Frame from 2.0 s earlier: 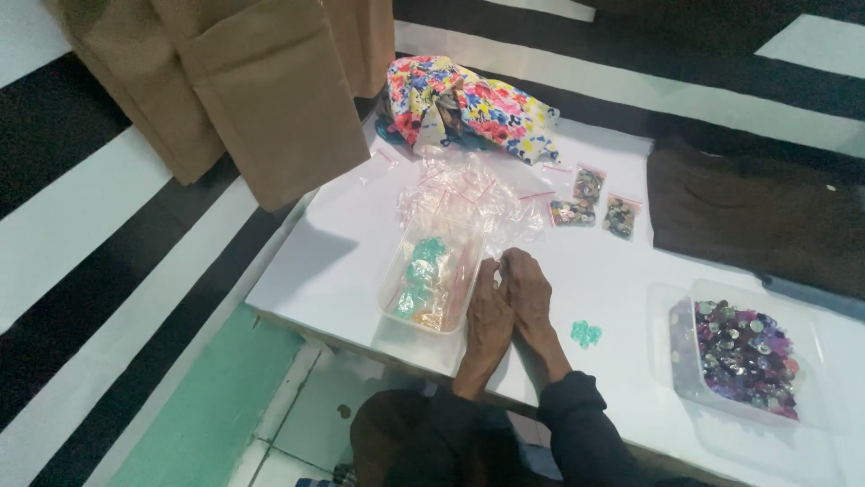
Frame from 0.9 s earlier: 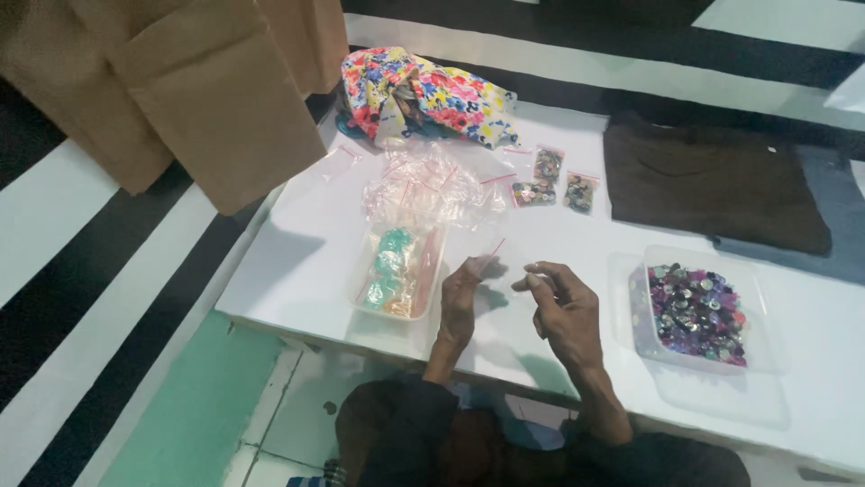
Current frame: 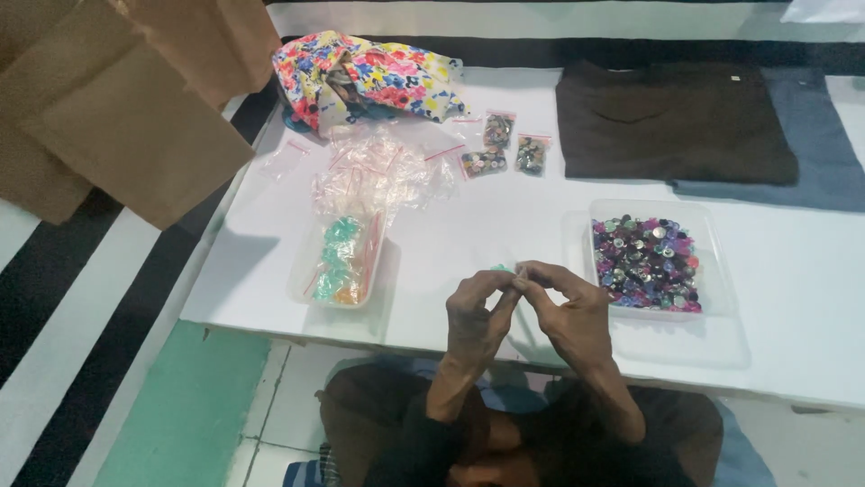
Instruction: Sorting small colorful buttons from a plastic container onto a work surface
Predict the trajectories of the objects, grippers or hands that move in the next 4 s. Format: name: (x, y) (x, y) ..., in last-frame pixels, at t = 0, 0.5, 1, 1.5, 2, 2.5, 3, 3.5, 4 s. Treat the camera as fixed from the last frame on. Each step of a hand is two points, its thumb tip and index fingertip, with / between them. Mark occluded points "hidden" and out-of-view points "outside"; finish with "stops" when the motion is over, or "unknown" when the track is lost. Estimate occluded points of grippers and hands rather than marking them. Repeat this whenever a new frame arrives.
small clear zip bag with red seal: (518, 277) (517, 272) (515, 271) (495, 270) (448, 272) (449, 267) (450, 262) (451, 262) (470, 264)
small bunch of teal buttons: (501, 269) (501, 269) (501, 269) (501, 269) (501, 269) (501, 269) (493, 271) (492, 274) (483, 271)
left hand: (522, 280)/(520, 281) (508, 279)/(512, 279) (508, 295)/(514, 263) (484, 279)/(492, 275) (447, 278)/(444, 274) (441, 265)/(435, 243) (444, 263)/(440, 245) (445, 262)/(437, 244) (465, 265)/(459, 244)
right hand: (508, 279)/(515, 268) (535, 285)/(520, 284) (547, 295)/(521, 283) (518, 268)/(497, 261) (516, 280)/(510, 264) (509, 276)/(504, 262) (507, 272)/(502, 263) (504, 266)/(502, 258) (479, 254)/(467, 239)

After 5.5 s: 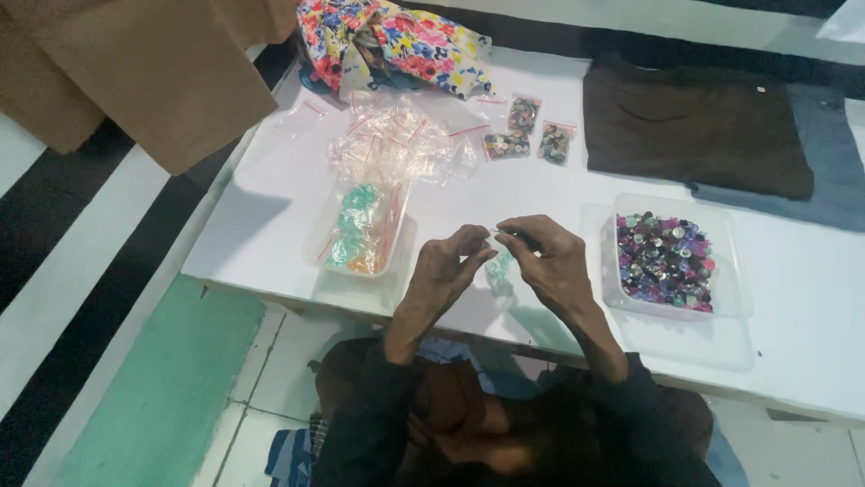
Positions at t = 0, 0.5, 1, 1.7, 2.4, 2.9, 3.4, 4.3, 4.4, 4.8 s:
small clear zip bag with red seal: (495, 257) (470, 244) (482, 254) (466, 245) (486, 256) (504, 258) (488, 298) (362, 187) (369, 189) hidden
small bunch of teal buttons: (497, 268) (470, 258) (480, 268) (467, 257) (484, 269) (484, 289) (485, 310) (362, 188) (366, 197) hidden
left hand: (492, 249)/(488, 235) (465, 240)/(460, 224) (475, 247)/(473, 233) (461, 239)/(456, 225) (482, 248)/(478, 235) (505, 263)/(486, 235) (501, 274)/(490, 274) (363, 179)/(361, 154) (362, 179)/(363, 156) (358, 187)/(360, 161)
right hand: (499, 234)/(500, 224) (517, 253)/(508, 234) (526, 249)/(518, 237) (508, 252)/(504, 233) (488, 239)/(480, 224) (506, 267)/(510, 220) (502, 281)/(495, 270) (403, 191)/(415, 175) (389, 202)/(399, 164) (379, 210)/(374, 181)

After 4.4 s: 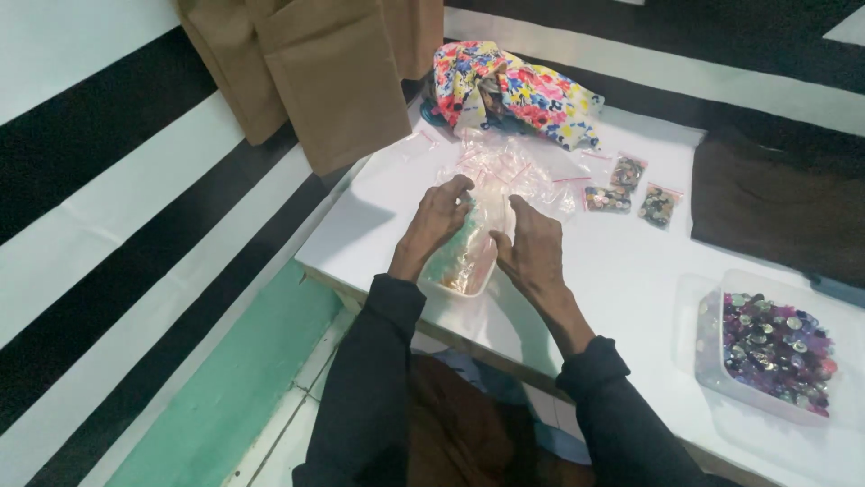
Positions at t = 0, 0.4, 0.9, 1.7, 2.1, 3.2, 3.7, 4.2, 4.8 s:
left hand: (469, 206)/(474, 186) (464, 213)/(472, 190) (464, 214)/(462, 213) (458, 213)/(454, 209) (470, 189)/(465, 191) (731, 341)/(761, 335) (733, 342)/(732, 347) (764, 337)/(776, 328) (764, 347)/(753, 354)
right hand: (494, 231)/(511, 199) (482, 237)/(483, 210) (482, 239)/(483, 226) (480, 241)/(478, 232) (521, 256)/(529, 229) (817, 345)/(778, 331) (795, 358)/(775, 350) (826, 332)/(816, 318) (846, 326)/(844, 315)

